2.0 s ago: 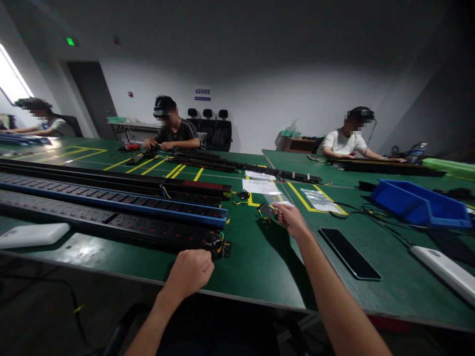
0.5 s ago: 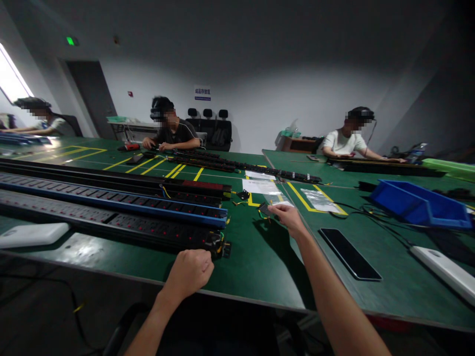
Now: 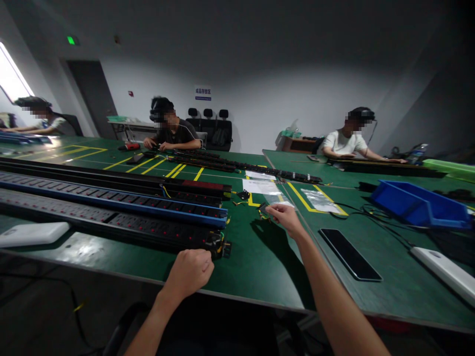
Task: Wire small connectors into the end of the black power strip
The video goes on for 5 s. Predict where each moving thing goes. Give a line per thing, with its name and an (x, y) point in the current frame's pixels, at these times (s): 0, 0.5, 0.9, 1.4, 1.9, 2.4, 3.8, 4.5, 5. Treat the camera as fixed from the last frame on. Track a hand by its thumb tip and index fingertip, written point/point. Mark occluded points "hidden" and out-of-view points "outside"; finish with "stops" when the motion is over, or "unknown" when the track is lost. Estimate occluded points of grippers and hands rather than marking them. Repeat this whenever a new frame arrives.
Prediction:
short yellow-green wire: (263, 217) (265, 218) (264, 215) (263, 213) (262, 212) (257, 216) (254, 217) (264, 224) (257, 218)
right hand: (266, 209)/(267, 212) (264, 209)/(274, 214) (265, 208)/(269, 212) (265, 208)/(266, 210) (264, 209)/(265, 210) (260, 217)/(261, 215) stops

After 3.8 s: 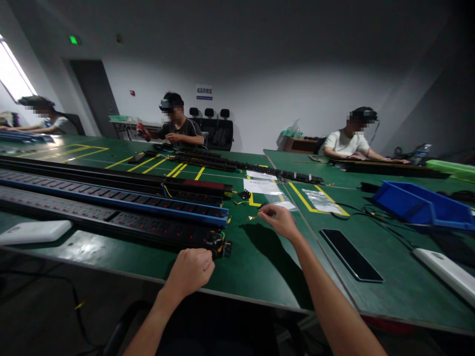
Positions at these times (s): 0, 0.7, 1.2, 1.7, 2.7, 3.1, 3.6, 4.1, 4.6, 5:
short yellow-green wire: (255, 217) (265, 223) (258, 218) (256, 215) (261, 220) (261, 212) (259, 215) (263, 221) (257, 216) (260, 211)

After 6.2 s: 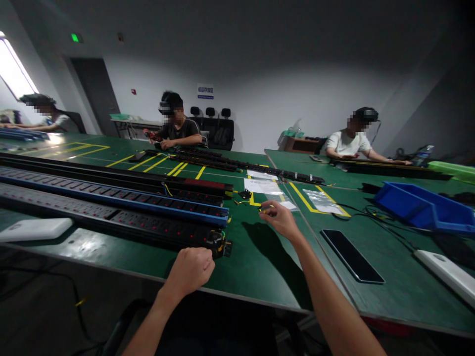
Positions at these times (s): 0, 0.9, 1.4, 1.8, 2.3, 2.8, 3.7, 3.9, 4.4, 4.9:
short yellow-green wire: (261, 211) (261, 214) (262, 221) (257, 219) (260, 221) (259, 219) (262, 225) (256, 223) (238, 232) (243, 207)
left hand: (207, 258)/(203, 270) (206, 258)/(203, 270) (207, 258)/(203, 269) (207, 258)/(203, 269) (207, 258)/(203, 269) (206, 258)/(203, 269) (206, 259)/(203, 269) (206, 258)/(203, 269) (229, 243)/(227, 234) (238, 209)/(235, 212)
right hand: (260, 214)/(262, 207) (261, 215)/(260, 210) (259, 215)/(261, 213) (259, 214)/(258, 210) (261, 214)/(258, 209) (261, 214)/(259, 204) (258, 214)/(259, 215) (255, 213)/(254, 215) (244, 225)/(240, 222) (254, 207)/(250, 208)

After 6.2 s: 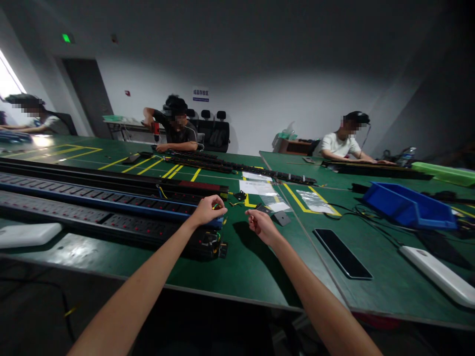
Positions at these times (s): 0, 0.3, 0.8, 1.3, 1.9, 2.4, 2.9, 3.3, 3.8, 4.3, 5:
short yellow-green wire: (217, 207) (219, 207) (218, 207) (221, 211) (223, 217) stops
left hand: (227, 210)/(223, 208) (227, 210)/(226, 205) (226, 207)/(226, 206) (223, 206)/(226, 206) (221, 214)/(229, 214) stops

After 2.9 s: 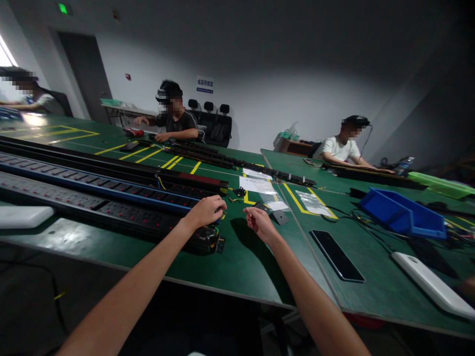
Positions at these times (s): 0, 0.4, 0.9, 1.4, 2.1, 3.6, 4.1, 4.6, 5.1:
left hand: (221, 210)/(227, 212) (223, 209)/(227, 210) (224, 209)/(226, 207) (224, 208)/(224, 209) (224, 210)/(227, 210) (226, 217)/(227, 211) (221, 207)/(221, 210) (222, 212)/(222, 213) (216, 200)/(218, 202)

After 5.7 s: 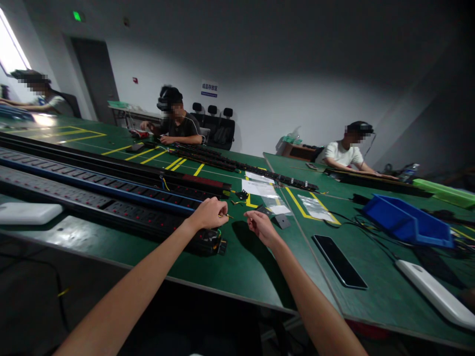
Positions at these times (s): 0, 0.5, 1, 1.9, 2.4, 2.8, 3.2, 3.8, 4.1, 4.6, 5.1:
left hand: (225, 216)/(224, 215) (223, 214)/(226, 214) (227, 207)/(224, 206) (222, 207)/(219, 208) (226, 214)/(225, 217) (225, 215)/(223, 219) (225, 215)/(222, 219) (217, 204)/(219, 203) (219, 208)/(221, 208) stops
right hand: (246, 213)/(245, 216) (246, 213)/(245, 216) (246, 213)/(245, 216) (246, 213)/(245, 216) (244, 215)/(243, 217) (229, 211)/(229, 215) (229, 210)/(228, 209) (231, 211)/(228, 211) (231, 212)/(229, 212) stops

